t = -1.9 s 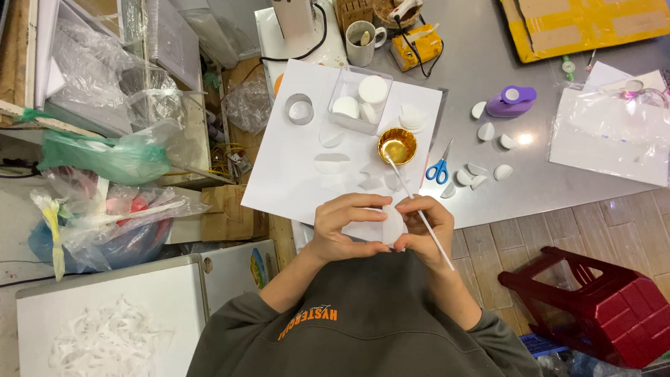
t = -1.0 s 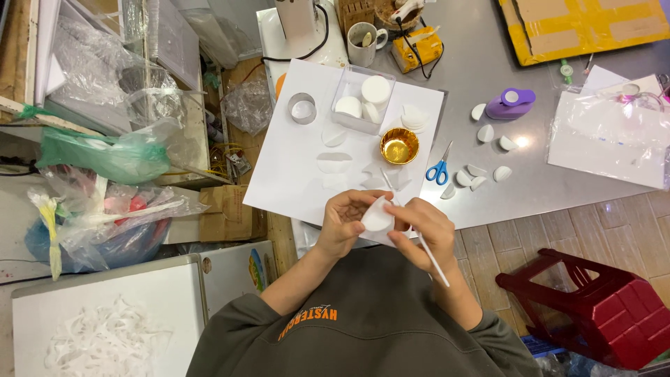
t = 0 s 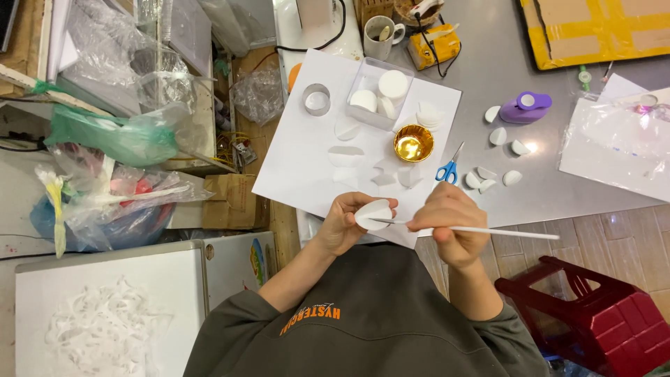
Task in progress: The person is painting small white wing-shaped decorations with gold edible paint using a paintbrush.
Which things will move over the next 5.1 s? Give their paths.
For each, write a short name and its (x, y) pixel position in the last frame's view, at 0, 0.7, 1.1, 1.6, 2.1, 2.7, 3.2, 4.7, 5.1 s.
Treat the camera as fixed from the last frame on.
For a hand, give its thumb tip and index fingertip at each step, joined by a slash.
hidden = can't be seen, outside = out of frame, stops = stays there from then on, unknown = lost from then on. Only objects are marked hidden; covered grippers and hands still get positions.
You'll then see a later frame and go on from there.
white-handled paintbrush: (471, 229) (477, 227) (494, 264) (411, 227) (560, 206) (471, 200) (502, 234) (480, 255) (478, 252)
white layered wing decoration: (374, 215) (372, 215) (375, 215) (378, 223) (338, 204) (330, 198) (359, 210) (411, 229) (411, 231)
white folded wafer piece: (460, 194) (460, 194) (460, 194) (460, 194) (460, 194) (457, 192) (468, 210) hidden hidden
left hand: (349, 218)/(378, 202) (348, 216)/(376, 203) (356, 216)/(377, 201) (358, 219)/(381, 202) (321, 213)/(339, 188) (312, 204)/(329, 183) (348, 220)/(357, 193) (400, 226)/(409, 219) (401, 222)/(413, 218)
right hand: (437, 234)/(415, 222) (435, 226)/(418, 217) (438, 241)/(430, 220) (376, 250)/(393, 228) (566, 167)/(560, 155) (450, 194)/(464, 197) (478, 210)/(482, 212) (420, 232)/(422, 234) (423, 228)/(422, 231)

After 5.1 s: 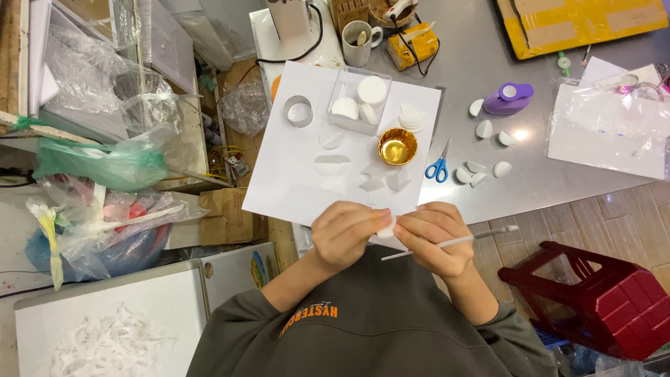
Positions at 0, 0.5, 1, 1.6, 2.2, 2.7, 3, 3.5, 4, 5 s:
white-handled paintbrush: (452, 242) (420, 215) (430, 208) (438, 216) (418, 211) (442, 149) (452, 158) (433, 215) (445, 240) (443, 226)
white layered wing decoration: (386, 226) (389, 203) (394, 217) (393, 206) (382, 202) (345, 199) (342, 201) (357, 207) (356, 204) (407, 221)
left hand: (377, 219)/(386, 214) (385, 212)/(382, 188) (391, 232)/(384, 197) (383, 211)/(381, 199) (369, 202)/(360, 202) (340, 201)/(341, 188) (336, 200)/(339, 191) (350, 204)/(353, 197) (348, 200)/(353, 193) (373, 186)/(366, 178)
right hand: (398, 223)/(397, 225) (394, 216)/(400, 203) (401, 218)/(404, 205) (397, 216)/(405, 202) (386, 222)/(387, 196) (420, 139)/(415, 150) (432, 146)/(424, 145) (424, 211)/(408, 200) (431, 237)/(413, 234) (419, 220)/(421, 217)

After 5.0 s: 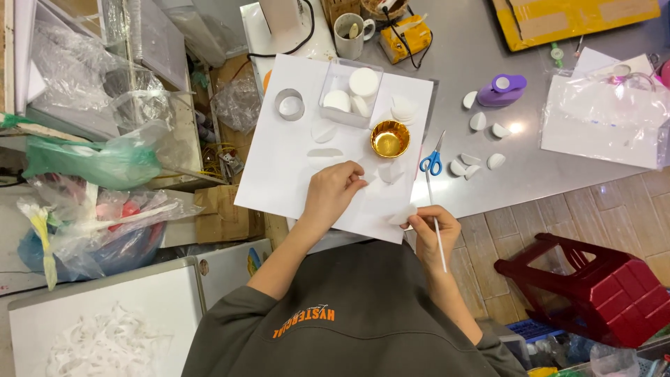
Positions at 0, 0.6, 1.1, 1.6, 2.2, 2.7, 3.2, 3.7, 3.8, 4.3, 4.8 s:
white-handled paintbrush: (435, 222) (421, 219) (413, 214) (411, 210) (407, 208) (406, 215) (395, 216) (424, 161) (436, 174) (430, 233) (442, 238)
white layered wing decoration: (400, 218) (385, 206) (377, 206) (371, 200) (373, 194) (370, 205) (362, 212) (362, 209) (357, 206) stops
left hand: (365, 182)/(358, 174) (357, 192)/(352, 178) (351, 182)/(343, 180) (359, 196)/(353, 200) (364, 201)/(359, 201) (364, 203)/(362, 188) (367, 212)/(360, 203) (355, 206)/(367, 192) (351, 204)/(362, 194) (351, 200)/(361, 190) (349, 198)/(361, 188)
right hand: (412, 216)/(414, 214) (395, 209)/(399, 207) (386, 209)/(390, 207) (382, 205)/(384, 202) (378, 202)/(381, 200) (375, 213)/(381, 207) (366, 221)/(366, 198) (405, 148)/(403, 152) (413, 157)/(404, 153) (416, 233)/(403, 214) (427, 238)/(411, 226)

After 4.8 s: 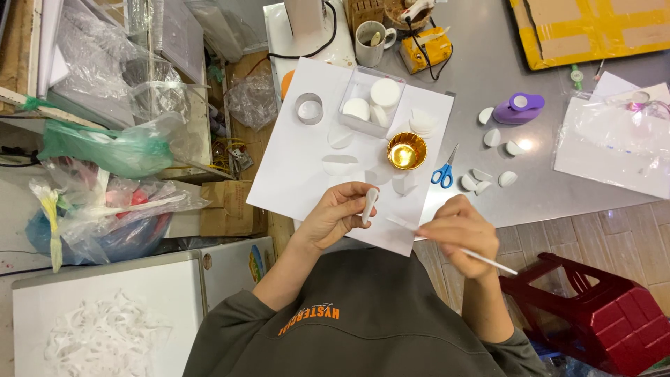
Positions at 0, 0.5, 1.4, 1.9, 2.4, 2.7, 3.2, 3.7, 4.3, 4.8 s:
white-handled paintbrush: (455, 246) (444, 233) (446, 227) (445, 226) (431, 215) (427, 210) (426, 215) (428, 217) (429, 225) (428, 220)
white layered wing decoration: (370, 204) (418, 243) (416, 224) (414, 224) (397, 203) (393, 201) (393, 199) (399, 201) (393, 213) (393, 213)
thin white folded wafer circle: (377, 175) (377, 175) (382, 175) (378, 179) (383, 184) (390, 195) hidden hidden hidden hidden
left hand: (362, 201)/(374, 191) (382, 213)/(375, 205) (364, 181)/(385, 164) (380, 184)/(389, 174) (382, 196)/(383, 192) (380, 202)/(379, 202) (384, 207)/(382, 204) (387, 208)/(386, 208) (386, 214)/(381, 207) (392, 216)/(393, 206)
right hand: (440, 245)/(424, 232) (420, 245)/(420, 237) (421, 229)/(423, 223) (420, 227)/(424, 222) (401, 211)/(409, 203) (398, 209)/(403, 204) (393, 209)/(399, 203) (398, 211)/(404, 207) (396, 220)/(404, 214) (388, 225)/(401, 212)

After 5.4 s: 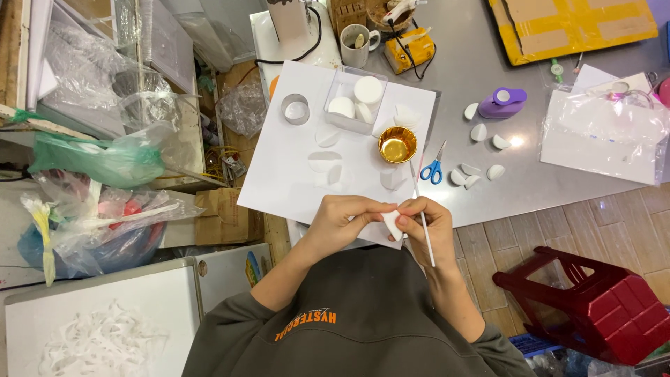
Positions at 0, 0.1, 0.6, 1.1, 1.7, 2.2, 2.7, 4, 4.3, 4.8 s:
white-handled paintbrush: (422, 214) (425, 215) (426, 224) (422, 220) (440, 219) (456, 218) (452, 214) (430, 214) (439, 223) (493, 208)
white layered wing decoration: (393, 223) (391, 220) (394, 217) (391, 227) (407, 222) (424, 221) (431, 221) (389, 222) (397, 216) (446, 196)
thin white folded wafer circle: (327, 136) (327, 136) (327, 136) (327, 136) (327, 136) (327, 136) (327, 136) (327, 136) (327, 136) (344, 145)
left hand: (378, 213)/(391, 203) (375, 205)/(388, 198) (395, 246)/(392, 198) (389, 258)/(392, 213) (403, 251)/(411, 204) (431, 248)/(436, 200) (438, 239)/(438, 206) (385, 213)/(378, 206) (363, 173)/(352, 169) (342, 147)/(332, 141)
right hand: (399, 217)/(402, 215) (400, 218)/(404, 216) (398, 218)/(406, 213) (404, 237)/(405, 229) (419, 230)/(422, 227) (431, 221)/(437, 222) (436, 227)/(441, 224) (400, 221)/(403, 214) (413, 217)/(417, 212) (460, 200)/(464, 196)

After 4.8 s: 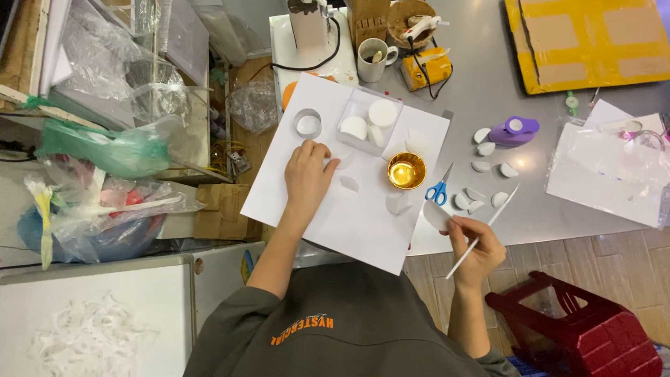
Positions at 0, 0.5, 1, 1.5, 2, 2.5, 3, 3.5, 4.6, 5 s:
white-handled paintbrush: (482, 232) (445, 232) (428, 236) (434, 241) (430, 232) (426, 218) (451, 221) (452, 211) (420, 205) (417, 210)
white layered wing decoration: (437, 217) (400, 226) (391, 233) (407, 260) (401, 249) (388, 227) (408, 213) (412, 201) (388, 220) (386, 209)
thin white folded wafer circle: (339, 159) (391, 224) (390, 230) (388, 228) (387, 227) (385, 226) (376, 215) (368, 195) hidden hidden
small white wafer wing piece: (349, 183) (349, 183) (349, 183) (349, 183) (349, 183) (349, 183) (349, 183) (364, 173) (385, 214) (386, 206)
left hand: (337, 160)/(327, 154) (376, 219)/(373, 213) (379, 224)/(387, 210) (400, 281)/(401, 278) (392, 265)/(389, 248) (379, 221)/(371, 213) (361, 208)/(360, 199) (356, 173)/(350, 171) (383, 224)/(382, 212) (379, 204)/(378, 184)
right hand: (450, 222)/(454, 218) (424, 219)/(425, 213) (404, 233)/(403, 220) (425, 264)/(409, 243) (421, 262)/(409, 241) (399, 223)/(400, 217) (417, 216)/(417, 211) (426, 202)/(428, 195) (392, 215)/(401, 211) (395, 209)/(391, 203)

